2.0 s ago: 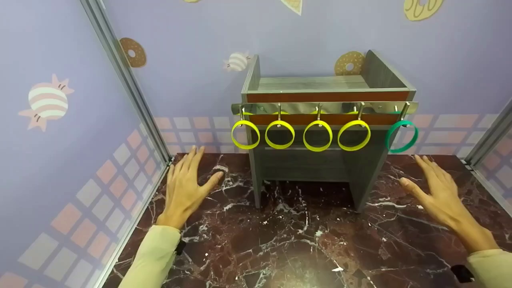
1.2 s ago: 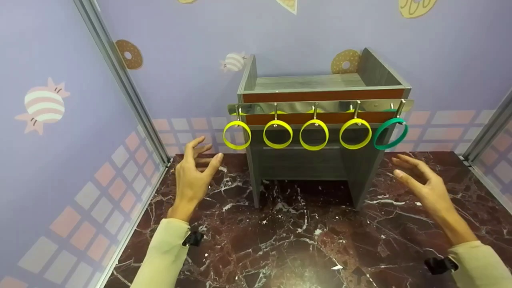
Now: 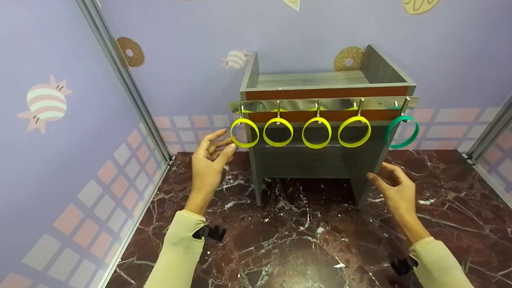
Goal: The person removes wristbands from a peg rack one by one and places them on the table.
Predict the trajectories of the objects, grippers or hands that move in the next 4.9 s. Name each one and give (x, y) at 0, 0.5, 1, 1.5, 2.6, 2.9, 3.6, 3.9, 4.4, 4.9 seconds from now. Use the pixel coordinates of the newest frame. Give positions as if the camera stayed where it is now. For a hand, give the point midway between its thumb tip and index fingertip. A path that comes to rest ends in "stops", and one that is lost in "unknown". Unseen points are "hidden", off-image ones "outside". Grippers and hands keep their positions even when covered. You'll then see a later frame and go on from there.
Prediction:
yellow wristband: (245, 133) (243, 133) (245, 132) (239, 130) (236, 182) (238, 189) (243, 200) (245, 203) stops
left hand: (228, 136) (231, 135) (231, 133) (225, 135) (224, 184) (226, 190) (231, 199) (233, 200) (234, 200) (236, 186)

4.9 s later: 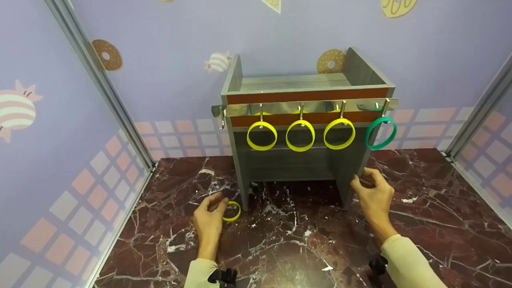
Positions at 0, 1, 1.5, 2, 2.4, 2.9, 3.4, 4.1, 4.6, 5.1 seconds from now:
yellow wristband: (262, 136) (262, 136) (262, 136) (261, 137) (254, 133) (247, 137) (252, 138) (225, 170) (211, 188) (206, 202)
left hand: (221, 192) (245, 151) (249, 143) (248, 141) (240, 137) (230, 142) (235, 142) (210, 172) (197, 188) (192, 199)

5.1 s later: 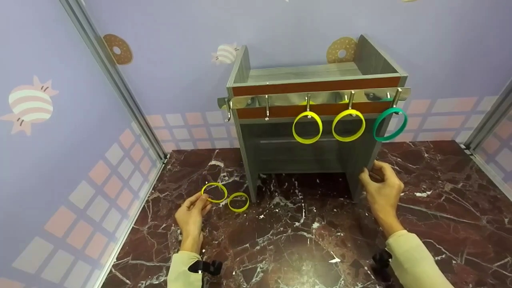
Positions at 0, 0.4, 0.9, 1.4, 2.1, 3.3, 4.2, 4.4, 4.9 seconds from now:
yellow wristband: (214, 193) (215, 197) (217, 202) stops
left hand: (202, 190) (203, 194) (205, 198) (207, 201) (219, 186) (247, 160) (246, 164) stops
right hand: (364, 164) (364, 164) (364, 163) (364, 164) (363, 164) (364, 164) (364, 164) (364, 164) (375, 153)

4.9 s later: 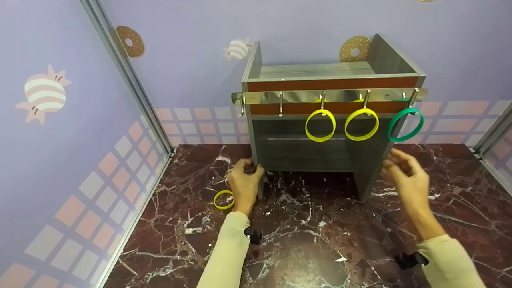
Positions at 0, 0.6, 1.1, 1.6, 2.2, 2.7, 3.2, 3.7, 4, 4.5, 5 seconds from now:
green wristband: (406, 125) (406, 125) (406, 126) (412, 122) (417, 130) (416, 138) (410, 155) (399, 175) (392, 187) (383, 197) (378, 205)
right hand: (386, 153) (412, 131) (411, 131) (422, 125) (430, 132) (427, 140) (421, 156) (409, 176) (401, 186) (390, 195) (385, 203)

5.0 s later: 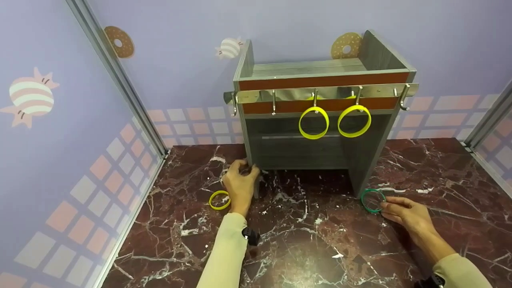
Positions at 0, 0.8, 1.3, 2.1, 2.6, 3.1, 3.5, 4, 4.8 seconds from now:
yellow wristband: (354, 121) (354, 121) (354, 121) (354, 121) (357, 121) (365, 116) (372, 123) (385, 135) (411, 154)
right hand: (379, 198) (382, 198) (373, 177) (361, 136) (360, 127) (373, 122) (380, 128) (393, 141) (420, 159)

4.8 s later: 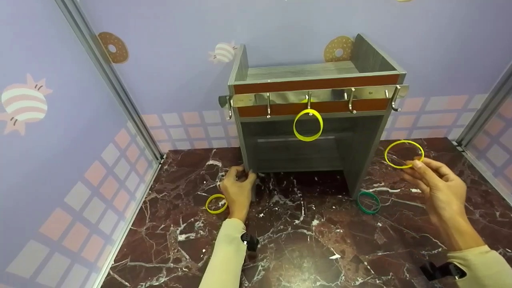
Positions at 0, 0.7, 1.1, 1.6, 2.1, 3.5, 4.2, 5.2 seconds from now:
yellow wristband: (404, 154) (402, 177) (398, 187) (392, 198) (392, 201) stops
right hand: (413, 159) (410, 178) (406, 186) (398, 195) (399, 201) (384, 181) (356, 161) (317, 135)

